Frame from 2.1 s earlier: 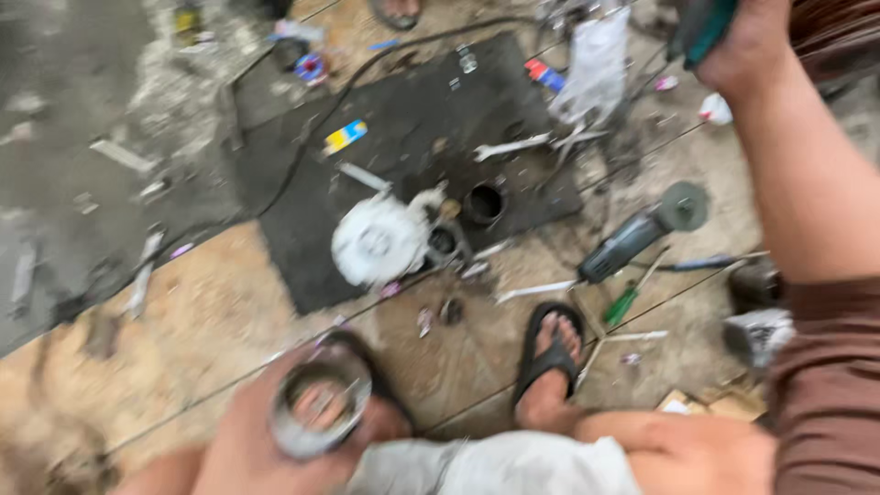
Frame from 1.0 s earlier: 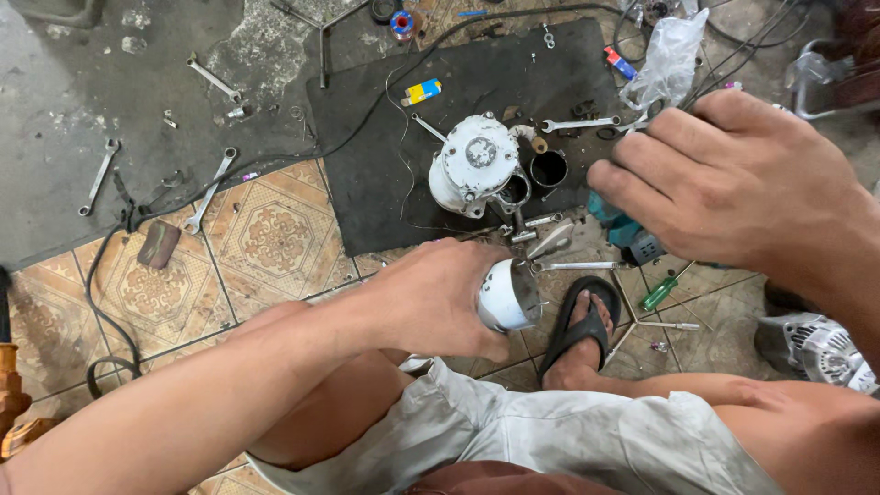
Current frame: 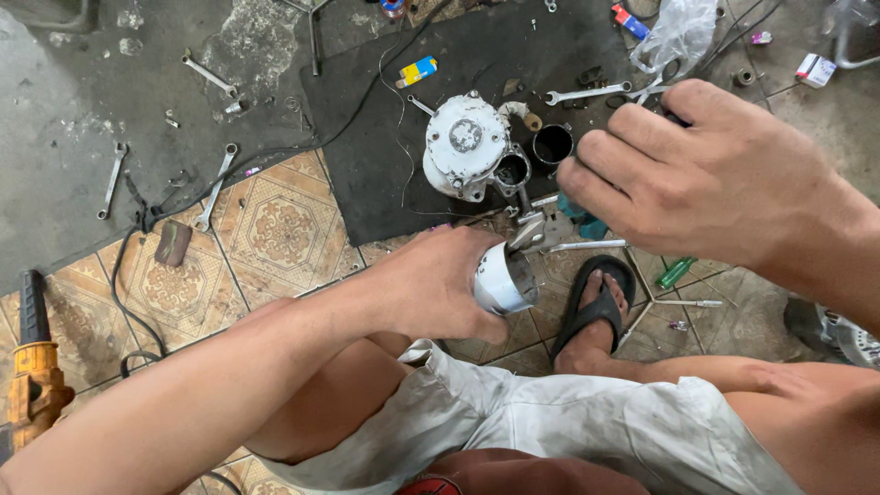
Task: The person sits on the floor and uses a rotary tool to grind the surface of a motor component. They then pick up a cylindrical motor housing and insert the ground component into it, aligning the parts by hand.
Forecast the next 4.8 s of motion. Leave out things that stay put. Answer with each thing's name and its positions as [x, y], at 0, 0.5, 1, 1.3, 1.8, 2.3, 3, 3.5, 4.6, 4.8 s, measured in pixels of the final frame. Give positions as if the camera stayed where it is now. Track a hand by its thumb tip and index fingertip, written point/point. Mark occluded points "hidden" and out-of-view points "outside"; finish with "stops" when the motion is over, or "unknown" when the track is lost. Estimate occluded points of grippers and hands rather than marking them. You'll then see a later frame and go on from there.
white cylindrical motor housing: [505, 279] [508, 285] [507, 274] [500, 271] [501, 272] [504, 272] [514, 274] [511, 268] [502, 251] [498, 248]
teal-handled pliers: [567, 220] [572, 227] [573, 216] [588, 202] [569, 212] [567, 217] [588, 215] [587, 210] [624, 200] [606, 213]
left hand: [495, 334]/[492, 289] [500, 342]/[492, 298] [503, 332]/[492, 283] [495, 331]/[487, 275] [497, 328]/[483, 269] [500, 325]/[482, 264] [513, 328]/[492, 272] [508, 323]/[490, 267] [506, 301]/[493, 242] [498, 299]/[488, 240]
right hand: [610, 172]/[595, 159] [613, 170]/[622, 166] [614, 166]/[615, 158] [642, 150]/[622, 127] [617, 160]/[603, 141] [619, 157]/[631, 160] [641, 163]/[625, 139] [638, 156]/[620, 132] [686, 138]/[665, 119] [664, 153]/[648, 136]

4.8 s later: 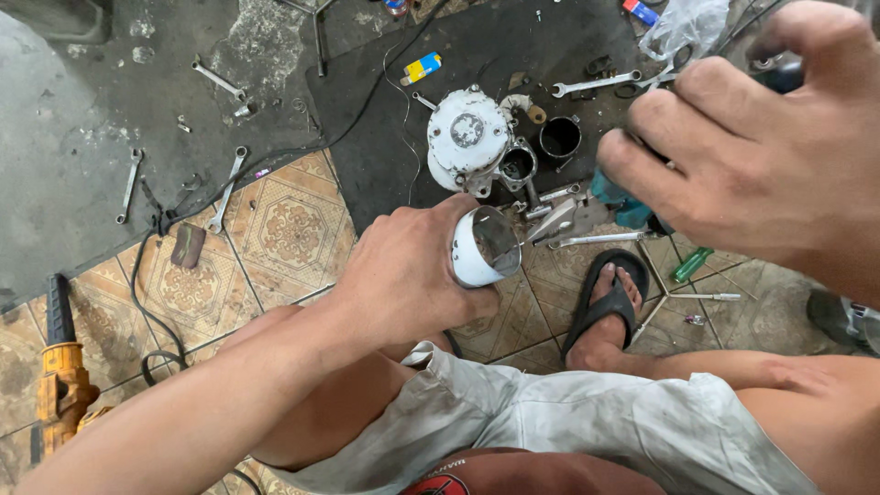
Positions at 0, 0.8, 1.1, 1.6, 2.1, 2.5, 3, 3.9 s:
teal-handled pliers: [595, 208] [577, 219] [578, 216] [586, 220] [583, 221] [579, 219] [597, 199] [575, 228]
left hand: [486, 299]/[476, 238] [483, 290]/[473, 225] [484, 287]/[474, 216] [466, 297]/[470, 200] [471, 291]/[467, 202] [471, 290]/[465, 202] [481, 282]/[464, 199] [488, 326]/[481, 274]
right hand: [654, 142]/[637, 125] [618, 159]/[615, 137] [622, 157]/[624, 139] [649, 166]/[646, 144] [643, 164]/[645, 146] [640, 161]/[645, 139] [653, 149]/[632, 120] [643, 172]/[616, 153]

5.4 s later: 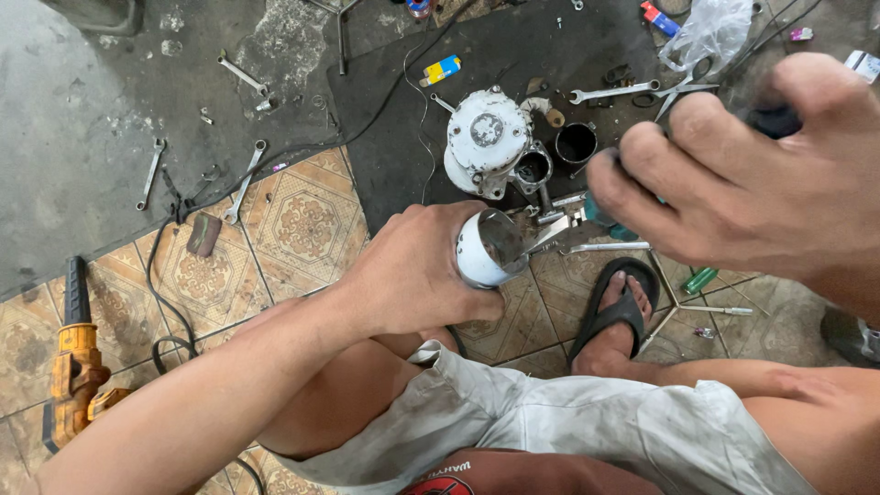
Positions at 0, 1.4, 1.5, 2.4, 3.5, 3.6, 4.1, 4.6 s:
white cylindrical motor housing: [491, 249] [503, 257] [498, 254] [456, 211] [468, 203] [466, 196] [471, 184] [507, 192]
teal-handled pliers: [583, 214] [599, 189] [642, 156] hidden [671, 294] stops
round end cap with terminals: hidden hidden hidden [505, 224] [609, 67] [581, 70] [613, 82] [641, 99]
left hand: [493, 308]/[491, 254] [499, 312]/[494, 245] [494, 306]/[489, 239] [466, 259]/[465, 175] [467, 256]/[474, 168] [466, 250]/[472, 161] [477, 236]/[483, 137] [517, 245]/[526, 144]
right hand: [641, 166]/[633, 143] [679, 130]/[647, 106] [724, 125]/[682, 86] [573, 276]/[564, 235] [617, 114]/[615, 34] [588, 116]/[583, 26] [609, 122]/[632, 23] [645, 128]/[687, 26]

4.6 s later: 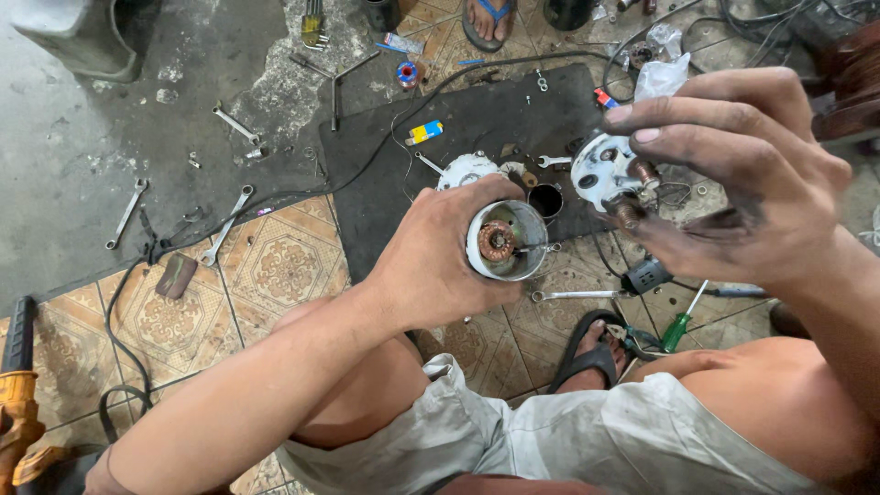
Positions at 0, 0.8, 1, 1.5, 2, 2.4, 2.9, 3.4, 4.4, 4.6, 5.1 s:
white cylindrical motor housing: [506, 241] [374, 231] [375, 235] [394, 236] stops
round end cap with terminals: [615, 176] [708, 199] [686, 192] [731, 236] [572, 294] [577, 288] [568, 273] stops
dark blue soldering iron: [736, 292] [736, 292] [736, 292] [736, 292] [736, 292] [736, 292] [736, 292] [736, 292] [760, 300] [769, 302] [838, 312]
thin solder wire: hidden hidden hidden hidden hidden hidden [508, 309] [534, 308] [550, 273] [550, 266] [495, 276]
left hand: [517, 285]/[524, 203] [380, 248]/[361, 217] [371, 254]/[360, 224] [379, 275]/[380, 243] [499, 301]/[503, 273] [499, 284]/[505, 265] [477, 310]/[476, 305] [499, 331]/[500, 318] [547, 298]/[540, 278] [550, 293]/[547, 258] [558, 289]/[563, 255]
right hand: [617, 196]/[645, 133] [689, 234]/[699, 184] [683, 226]/[714, 156] [717, 269]/[744, 213] [573, 312]/[575, 275] [575, 308]/[585, 275] [563, 290]/[576, 258] [574, 308]/[569, 312] [754, 280]/[767, 285] [765, 290]/[793, 292] [863, 307]/[845, 307]

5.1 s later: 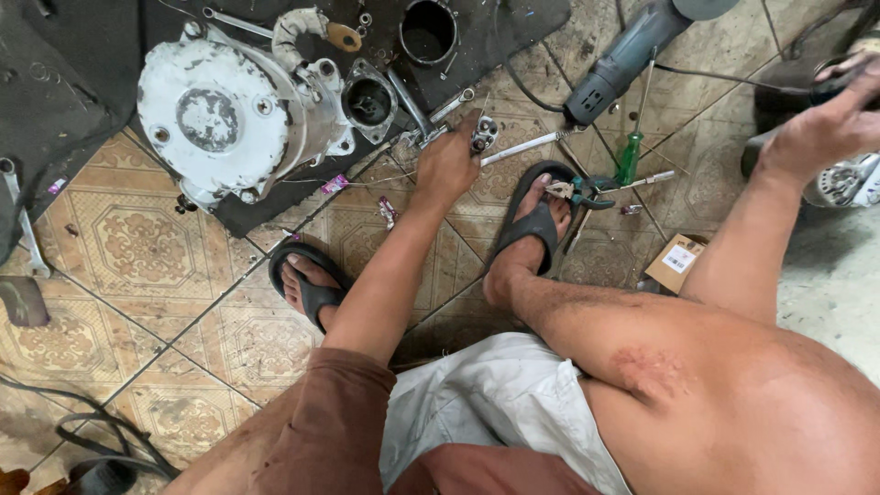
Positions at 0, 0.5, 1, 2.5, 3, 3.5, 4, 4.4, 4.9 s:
round end cap with terminals: [484, 132] [484, 132] [484, 132] [484, 132] [484, 132] [484, 132] [485, 129] [475, 110] [466, 113]
dark blue soldering iron: [839, 85] [719, 119] [586, 156] [469, 156] [481, 150] [619, 98] [612, 110] [618, 117] [620, 130]
blue-grey angle grinder: [635, 48] [635, 48] [635, 48] outside outside outside stops
thin solder wire: [385, 179] [311, 180] stops
left hand: [476, 160]/[471, 109] [474, 150]/[437, 100] [593, 158]/[579, 145] [487, 164]/[493, 171] [504, 160]/[506, 170] [538, 153]/[537, 125] [472, 141]/[486, 105] [483, 142]/[459, 86] [483, 141]/[441, 88]
right hand: [875, 68]/[849, 73] outside [573, 154]/[595, 142] [758, 3]/outside [733, 16]/outside [614, 131]/[607, 122] [609, 135]/[617, 122] [633, 136]/[631, 115] [635, 155]/[645, 127]

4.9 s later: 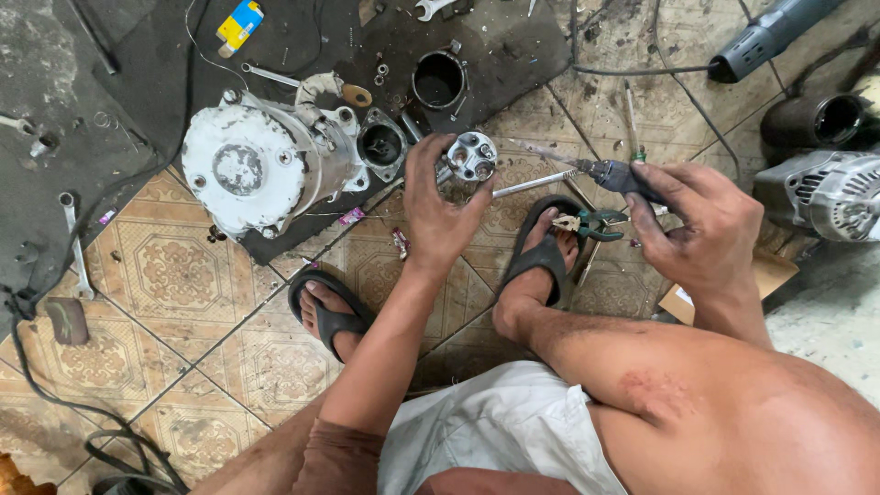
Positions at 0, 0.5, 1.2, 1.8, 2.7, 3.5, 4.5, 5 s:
round end cap with terminals: [472, 157] [471, 158] [475, 163] [473, 165] [496, 159] stops
dark blue soldering iron: [612, 175] [589, 182] [582, 181] [570, 178] [606, 170] [571, 190] stops
left hand: [487, 182]/[447, 135] [486, 183]/[454, 139] [485, 188]/[464, 144] [485, 191]/[463, 149] [475, 174]/[494, 132] [450, 196]/[451, 182] [433, 207]/[431, 203] [466, 233]/[456, 211]
right hand: [634, 196]/[640, 170] [616, 207]/[618, 174] [625, 202]/[607, 175] [626, 202]/[596, 173] [616, 187]/[626, 169] [583, 206]/[591, 190] [581, 207]/[588, 193] [582, 210]/[588, 197]

